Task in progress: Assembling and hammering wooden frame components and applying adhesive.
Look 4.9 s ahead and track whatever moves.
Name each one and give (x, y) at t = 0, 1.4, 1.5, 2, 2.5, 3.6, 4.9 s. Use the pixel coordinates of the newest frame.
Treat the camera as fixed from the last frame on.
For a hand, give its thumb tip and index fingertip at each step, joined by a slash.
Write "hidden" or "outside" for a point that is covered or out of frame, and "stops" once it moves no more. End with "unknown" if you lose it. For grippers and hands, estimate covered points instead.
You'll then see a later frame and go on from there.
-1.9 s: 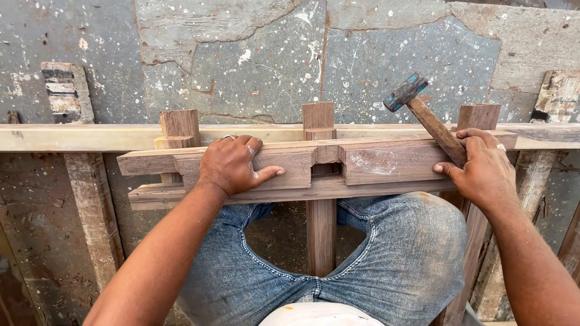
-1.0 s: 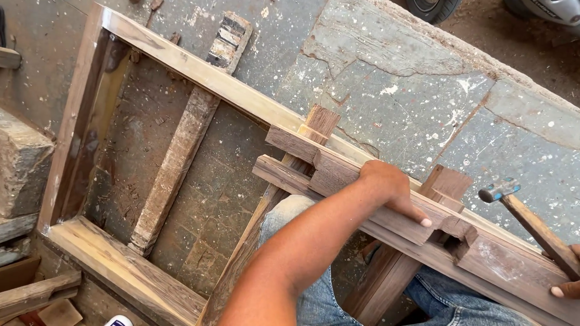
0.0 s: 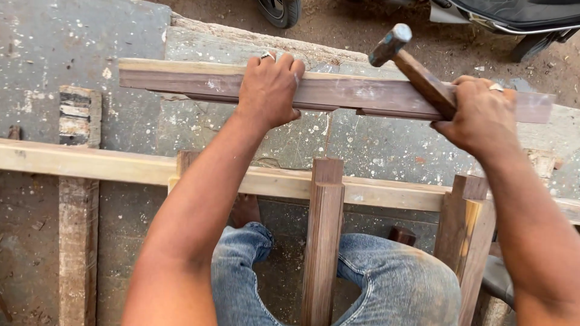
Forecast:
notched reddish wooden rail: (335, 93) (307, 112) stops
small hammer with blue steel head: (424, 81) (364, 155) (374, 157) stops
tenoned wooden post with yellow face: (184, 168) (179, 244) (191, 239) (199, 245) (200, 243) hidden (219, 182)
dark tapered wooden mallet: (401, 237) (401, 237) (401, 237) (401, 237) (401, 237) (401, 237) (371, 255)
left hand: (297, 119)/(293, 74) (204, 274)/(165, 268) (205, 278)/(172, 263) (200, 263)/(178, 253) (203, 263)/(179, 255) unknown
right hand: (433, 127)/(456, 101) (369, 183)/(374, 162) (376, 197)/(379, 174) (411, 252)/(421, 236) (404, 248)/(416, 235) (417, 239)/(423, 246) (359, 287)/(370, 289)

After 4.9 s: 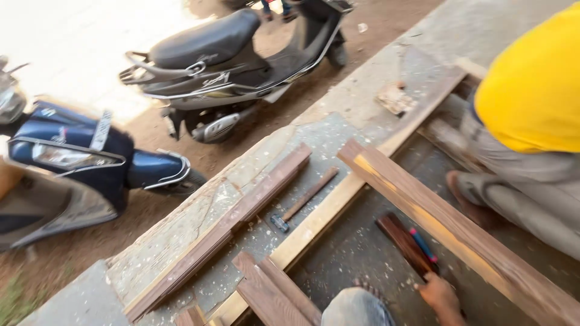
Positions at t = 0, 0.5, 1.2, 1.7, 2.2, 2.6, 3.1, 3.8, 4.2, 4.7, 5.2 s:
dark tapered wooden mallet: (410, 249) (394, 243) (423, 251) outside outside outside outside outside outside outside (181, 310)
chisel with red and teal handle: (425, 248) (409, 242) (444, 259) outside outside (51, 298) (93, 294) (121, 296) (122, 296) (114, 291) (114, 294)
right hand: (414, 285)/(427, 276) (396, 267)/(421, 249) (434, 317)/(431, 276) outside outside outside outside outside outside outside outside

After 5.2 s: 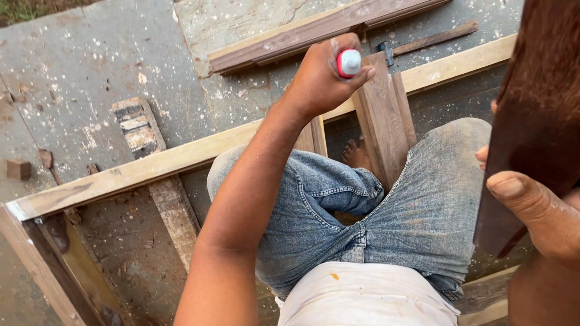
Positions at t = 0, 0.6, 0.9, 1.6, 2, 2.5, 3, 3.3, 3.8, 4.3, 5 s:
dark tapered wooden mallet: (539, 118) (362, 20) (370, 56) (455, 86) (461, 90) (463, 93) (476, 100) (371, 82) (363, 56) (383, 76) (438, 90)
chisel with red and teal handle: (348, 63) (331, 71) (327, 67) (345, 78) (346, 77) (345, 80) (342, 81) (334, 88) (323, 80) (326, 76) (336, 74)
left hand: (376, 72)/(354, 68) (359, 80)/(351, 69) (353, 77)/(349, 50) (378, 85)/(356, 81) (378, 85)/(356, 82) (377, 88)/(356, 83) (372, 89)/(351, 84) (363, 88)/(359, 76) (349, 92)/(348, 74) (351, 82)/(348, 70) (368, 82)/(347, 76)
right hand: (481, 168)/(488, 153) (372, 129)/(410, 52) (372, 142)/(384, 64) (429, 160)/(499, 75) (433, 161)/(506, 74) (434, 164)/(510, 78) (431, 167)/(525, 81) (372, 142)/(398, 58) (364, 142)/(394, 54) (378, 152)/(416, 72) (413, 157)/(483, 79)

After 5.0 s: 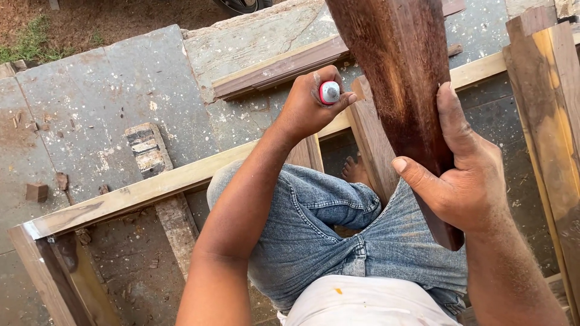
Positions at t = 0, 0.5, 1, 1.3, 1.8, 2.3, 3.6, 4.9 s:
dark tapered wooden mallet: (412, 100) (337, 71) (326, 69) (325, 74) (381, 81) (370, 62) (397, 41) (353, 87)
chisel with red and teal handle: (329, 93) (317, 97) (305, 101) (312, 98) (325, 93) (331, 102) (286, 75) (320, 96)
left hand: (358, 99)/(339, 95) (350, 97)/(348, 85) (328, 96)/(329, 78) (323, 97)/(322, 86) (349, 97)/(346, 86) (351, 111)/(341, 106) (313, 73)/(303, 68) (328, 84)/(306, 46)
right hand: (399, 162)/(446, 88) (359, 142)/(367, 67) (341, 129)/(344, 57) (338, 132)/(341, 64) (383, 153)/(415, 73) (375, 155)/(398, 74) (395, 133)/(443, 38) (361, 136)/(347, 84)

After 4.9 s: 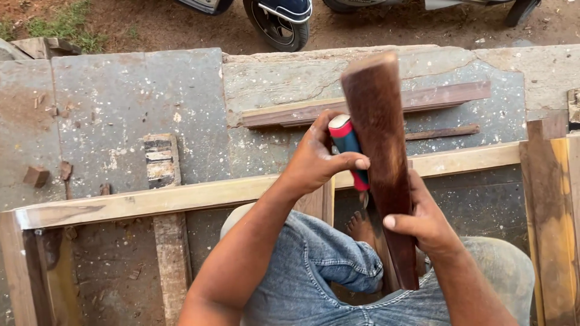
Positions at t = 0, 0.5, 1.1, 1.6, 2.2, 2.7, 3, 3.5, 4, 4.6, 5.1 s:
tenoned wooden post with yellow face: (317, 204) (317, 204) (317, 204) (301, 242) (280, 290) (297, 229) (291, 227) (286, 136) (312, 187) stops
dark tapered wooden mallet: (388, 168) (418, 127) (489, 143) (470, 122) (538, 191) (528, 183) (529, 187) (514, 181) (508, 178) (483, 190) (494, 213)
chisel with red and teal handle: (355, 168) (390, 132) (461, 121) (449, 122) (510, 166) (501, 158) (502, 159) (485, 156) (467, 170) (371, 189) (268, 121)
left hand: (367, 161)/(350, 117) (349, 95)/(331, 82) (239, 222)/(231, 224) unknown
right hand: (389, 219)/(381, 161) (430, 152)/(400, 145) (502, 150)/(458, 144) (481, 143)/(445, 130) (549, 198)/(500, 177) (539, 188)/(493, 171) (539, 190)/(495, 171) (521, 186)/(482, 168) (509, 214)/(469, 180) (481, 262)/(446, 176) (488, 259)/(466, 208)

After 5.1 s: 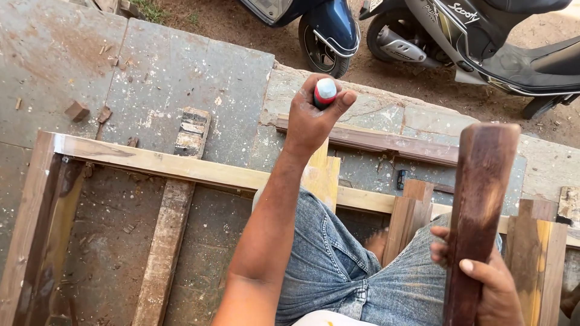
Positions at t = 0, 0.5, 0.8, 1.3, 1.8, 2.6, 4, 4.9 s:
dark tapered wooden mallet: (475, 226) (388, 231) (381, 236) (383, 236) (385, 239) (424, 144) (343, 111) (363, 114)
chisel with red and teal handle: (324, 94) (314, 116) (314, 115) (316, 123) (318, 115) (333, 111) hidden (319, 105)
left hand: (352, 99)/(339, 90) (340, 110)/(328, 114) (341, 110)/(329, 115) (343, 116)/(331, 120) (343, 110)/(331, 114) (359, 110)/(345, 112) (344, 119)/(342, 115) (340, 107)/(335, 97)
right hand: (461, 259)/(452, 222) (394, 236)/(379, 233) (383, 233)/(372, 236) (382, 230)/(370, 231) (382, 230)/(368, 233) (418, 193)/(451, 135) (349, 152)/(349, 94) (364, 159)/(375, 98)

